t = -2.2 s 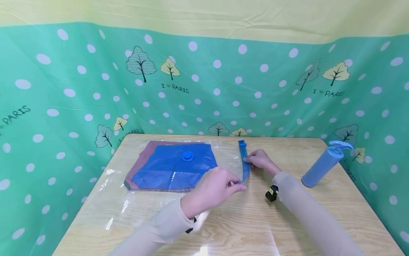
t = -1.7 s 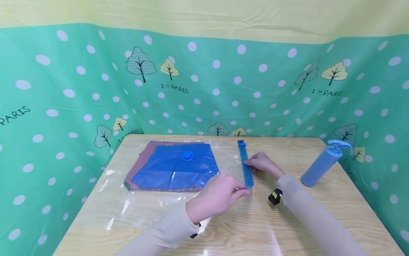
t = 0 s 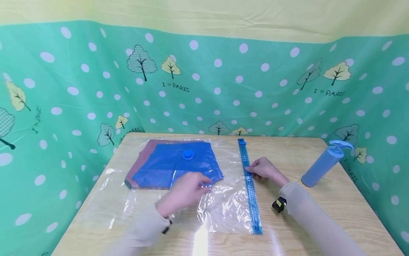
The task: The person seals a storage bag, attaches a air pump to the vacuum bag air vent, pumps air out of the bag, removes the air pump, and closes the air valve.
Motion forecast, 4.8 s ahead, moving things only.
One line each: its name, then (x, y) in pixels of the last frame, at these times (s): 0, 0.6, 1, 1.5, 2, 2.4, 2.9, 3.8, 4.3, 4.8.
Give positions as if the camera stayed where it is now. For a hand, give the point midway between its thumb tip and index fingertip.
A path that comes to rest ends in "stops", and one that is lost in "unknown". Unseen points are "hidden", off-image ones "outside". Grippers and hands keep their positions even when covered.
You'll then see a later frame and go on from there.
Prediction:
clear vacuum storage bag with folded clothes: (178, 176) (179, 176) (179, 176) (179, 176) (179, 177) (180, 177) (181, 177) (183, 176) (186, 176) (190, 176)
round blue valve cap: (188, 154) (188, 154) (188, 154) (188, 154) (188, 154) (188, 154) (188, 154) (191, 154) (195, 153) (199, 153)
left hand: (207, 188) (127, 170) (111, 170) (105, 169) (108, 169) (109, 169) (107, 169) (104, 175) (109, 174) unknown
right hand: (247, 172) (248, 173) (248, 173) (249, 174) (249, 174) (249, 174) (250, 174) (252, 175) (256, 175) (260, 174)

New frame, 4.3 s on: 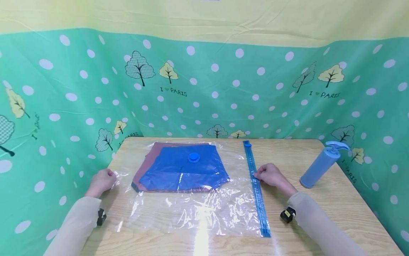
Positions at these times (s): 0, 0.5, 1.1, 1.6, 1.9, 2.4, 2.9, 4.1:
clear vacuum storage bag with folded clothes: (185, 179) (189, 179) (190, 179) (193, 178) (196, 178) (200, 178) (204, 178) (209, 178)
round blue valve cap: (194, 156) (197, 156) (199, 155) (201, 155) (204, 155) (208, 155) (212, 155) (217, 155)
right hand: (255, 177) (259, 176) (260, 177) (263, 177) (266, 176) (271, 176) (275, 176) (280, 177)

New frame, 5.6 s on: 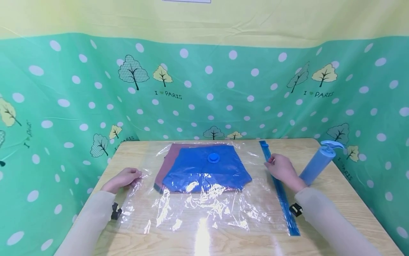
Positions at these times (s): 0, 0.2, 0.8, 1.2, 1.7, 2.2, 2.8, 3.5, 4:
right hand: (266, 165) (257, 162) (224, 158) (211, 159) stops

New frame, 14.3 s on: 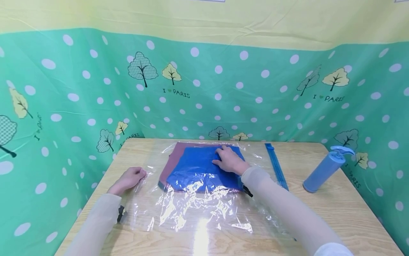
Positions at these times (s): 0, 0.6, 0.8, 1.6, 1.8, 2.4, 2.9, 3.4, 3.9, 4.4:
round blue valve cap: (219, 156) (218, 156) (218, 156) (219, 156) (219, 156) (219, 156) (219, 156) (221, 156) (224, 158) (231, 161)
right hand: (212, 158) (212, 158) (212, 157) (212, 156) (213, 157) (213, 158) (215, 158) (217, 157) (220, 158) (225, 161)

